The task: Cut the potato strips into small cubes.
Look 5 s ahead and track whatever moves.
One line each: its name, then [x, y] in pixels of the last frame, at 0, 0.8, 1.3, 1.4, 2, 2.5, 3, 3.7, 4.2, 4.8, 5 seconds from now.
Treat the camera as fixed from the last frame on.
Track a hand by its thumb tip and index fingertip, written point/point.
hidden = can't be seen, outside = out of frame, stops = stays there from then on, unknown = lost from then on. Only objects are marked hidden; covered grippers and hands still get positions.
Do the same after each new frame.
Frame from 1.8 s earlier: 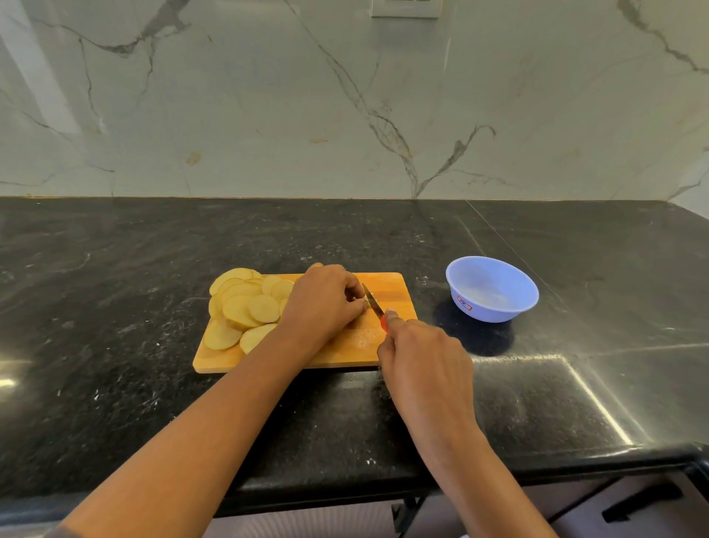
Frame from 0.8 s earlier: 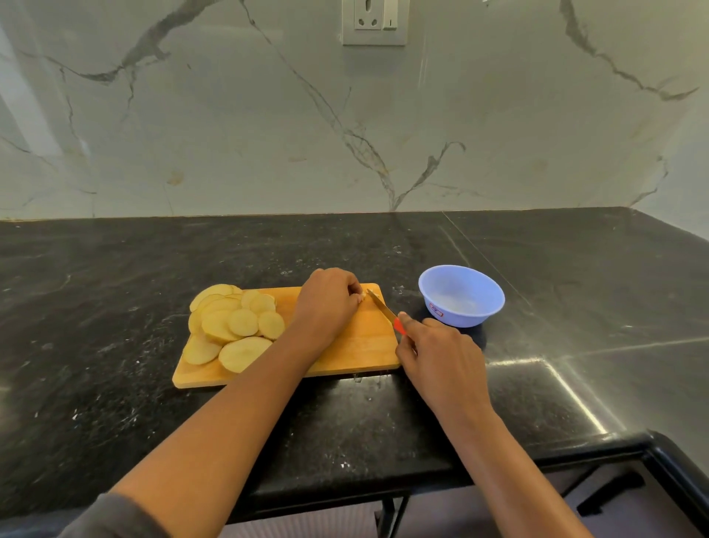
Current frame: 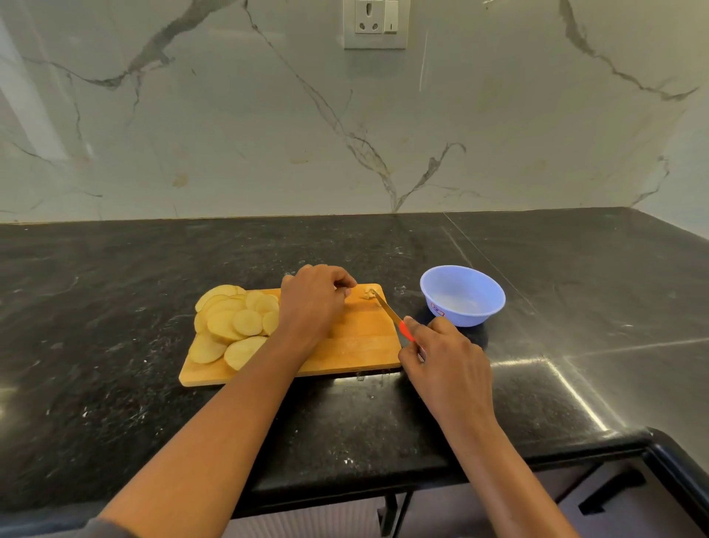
red-handled knife: [401, 324] [357, 322] [359, 324] [359, 323] [380, 314] [367, 323] [360, 319] [362, 321] [383, 326] [383, 308] [382, 310]
small round potato slice: [271, 322] [271, 322] [271, 322] [279, 328] [332, 310] stops
left hand: [348, 280]/[353, 273] [282, 331]/[286, 294] [286, 327]/[290, 301] [287, 318]/[291, 304] [324, 293]/[330, 283] [325, 302]/[333, 289] [336, 324]/[341, 306] [340, 324]/[338, 311] [312, 310]/[324, 271] [314, 310]/[319, 302] [313, 303]/[319, 302]
right hand: [406, 340]/[405, 314] [365, 334]/[361, 305] [364, 335]/[362, 302] [363, 334]/[362, 300] [390, 329]/[385, 305] [376, 335]/[370, 308] [365, 323]/[357, 298] [362, 321]/[351, 308] [399, 333]/[377, 308] [391, 318]/[390, 293] [389, 319]/[389, 294]

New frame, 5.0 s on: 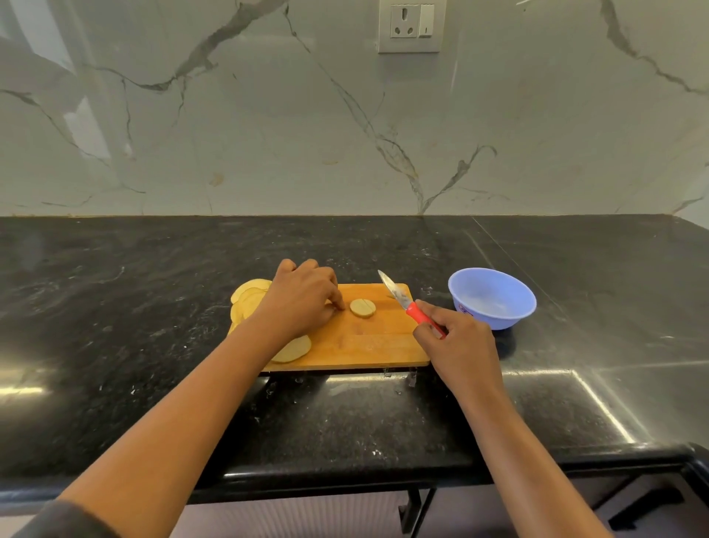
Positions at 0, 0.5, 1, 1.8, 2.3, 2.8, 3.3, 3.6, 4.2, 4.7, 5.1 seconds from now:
red-handled knife: [411, 308] [412, 307] [404, 315] [389, 318] [403, 340] [383, 319] [376, 320] [409, 341] [425, 325] [426, 324] [405, 322]
left hand: [343, 300]/[348, 299] [312, 272]/[332, 274] [353, 298]/[354, 286] [358, 322]/[366, 305] [356, 324]/[365, 305] [351, 319]/[364, 300] [349, 320]/[365, 301] [347, 307]/[363, 301] [357, 298]/[364, 288] [362, 309]/[384, 297] [372, 303]/[367, 282]
right hand: [418, 318]/[418, 293] [418, 316]/[421, 292] [414, 327]/[411, 300] [392, 319]/[384, 292] [409, 345]/[390, 315] [386, 322]/[377, 293] [380, 325]/[369, 294] [418, 352]/[402, 321] [435, 337]/[429, 310] [434, 336]/[430, 310] [413, 327]/[405, 299]

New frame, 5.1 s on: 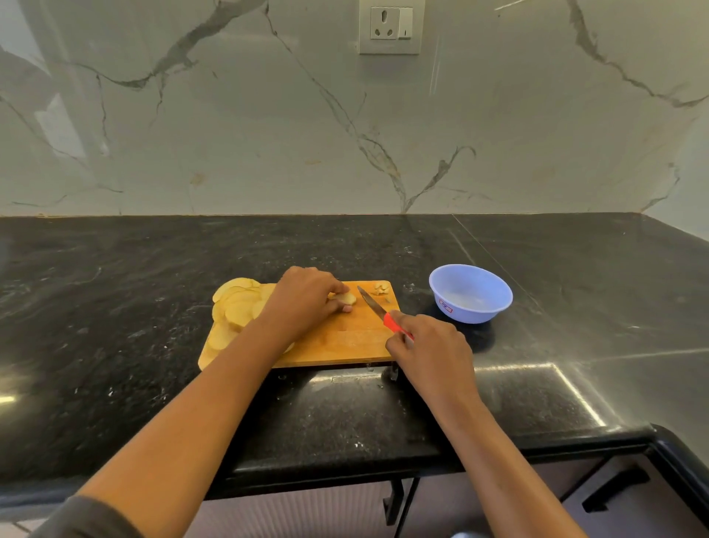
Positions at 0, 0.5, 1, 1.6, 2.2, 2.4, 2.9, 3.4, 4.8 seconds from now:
red-handled knife: [387, 317] [372, 316] [375, 315] [362, 309] [375, 313] [363, 311] [360, 318] [369, 313] [398, 321]
left hand: [355, 300]/[350, 280] [342, 295]/[340, 284] [349, 295]/[342, 281] [353, 293]/[346, 282] [339, 296]/[331, 284] [344, 294]/[338, 283] [345, 293]/[338, 284] [339, 295]/[330, 284] [349, 293]/[342, 285]
right hand: [394, 322]/[387, 295] [374, 318]/[372, 288] [379, 316]/[376, 287] [362, 308]/[358, 283] [374, 313]/[370, 288] [367, 308]/[360, 280] [361, 320]/[354, 294] [370, 312]/[363, 287] [413, 346]/[398, 317]

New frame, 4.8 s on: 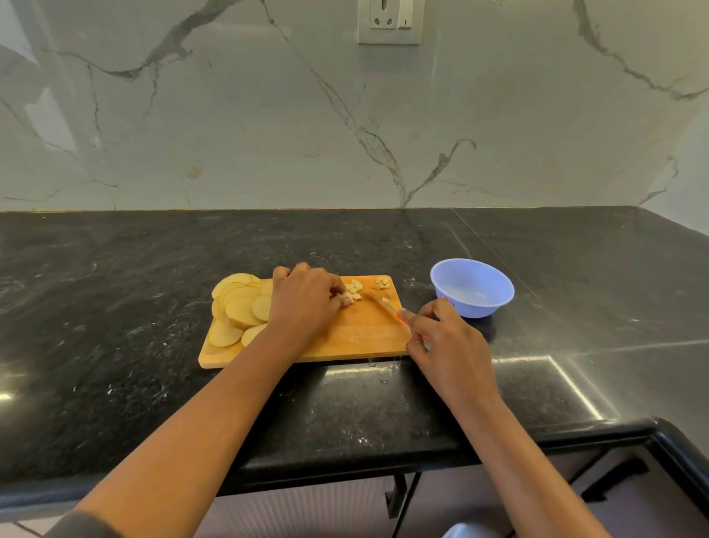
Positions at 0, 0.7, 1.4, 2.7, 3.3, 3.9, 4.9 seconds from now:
red-handled knife: [400, 316] [421, 312] [423, 312] [426, 310] [423, 308] [417, 308] [352, 302]
small round potato slice: [352, 292] [362, 293] [360, 295] [378, 295] [380, 295] [380, 297] hidden
left hand: [350, 288]/[343, 280] [377, 279]/[381, 271] [353, 290]/[355, 267] [366, 287]/[361, 267] [363, 285]/[358, 277] [373, 292]/[372, 280] [268, 302]/[271, 282]
right hand: [415, 341]/[400, 312] [429, 336]/[421, 304] [433, 329]/[423, 294] [434, 325]/[431, 293] [429, 320]/[426, 291] [425, 317]/[420, 292] [361, 314]/[356, 288]

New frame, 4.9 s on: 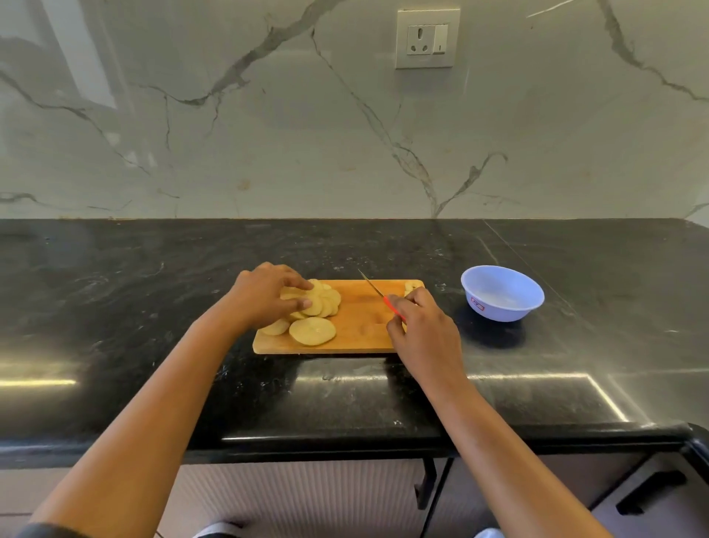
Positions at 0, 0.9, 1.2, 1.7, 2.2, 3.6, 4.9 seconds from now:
red-handled knife: [387, 301] [401, 300] [410, 297] [415, 298] [405, 305] [395, 316] [403, 325]
small round potato slice: [310, 305] [310, 291] [335, 286] [371, 298] stops
left hand: [311, 299]/[313, 282] [316, 276]/[326, 282] [344, 272]/[350, 265] [378, 306]/[379, 285] [368, 296]/[366, 278] [375, 294]/[368, 286] [374, 291]/[367, 288]
right hand: [395, 312]/[390, 288] [407, 312]/[404, 288] [417, 311]/[414, 288] [421, 307]/[422, 282] [413, 312]/[410, 290] [393, 312]/[387, 297] [404, 326]/[394, 295]

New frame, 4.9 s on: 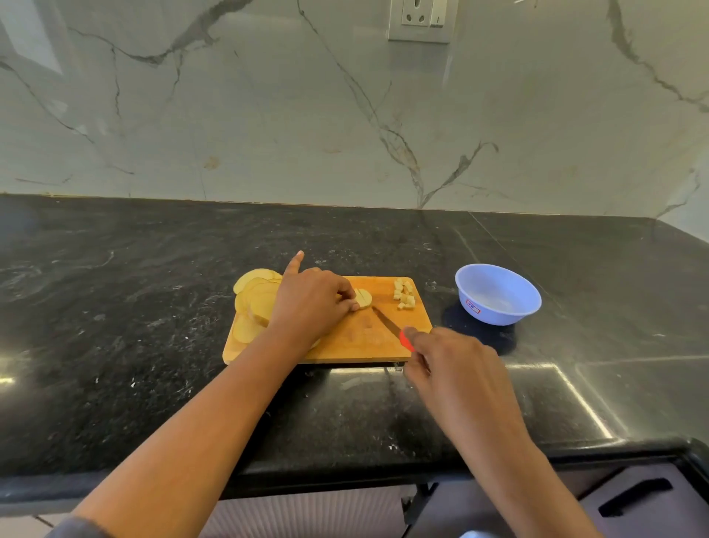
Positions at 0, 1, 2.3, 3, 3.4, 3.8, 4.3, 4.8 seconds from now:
red-handled knife: [401, 335] [397, 347] [405, 321] [392, 316] [377, 308] [386, 319] [393, 313] [374, 312]
right hand: [402, 337]/[390, 300] [395, 350]/[386, 310] [413, 331]/[403, 302] [401, 317]/[393, 288] [378, 311]/[376, 303] [388, 323]/[383, 294] [399, 312]/[390, 284] [376, 316]/[371, 292]

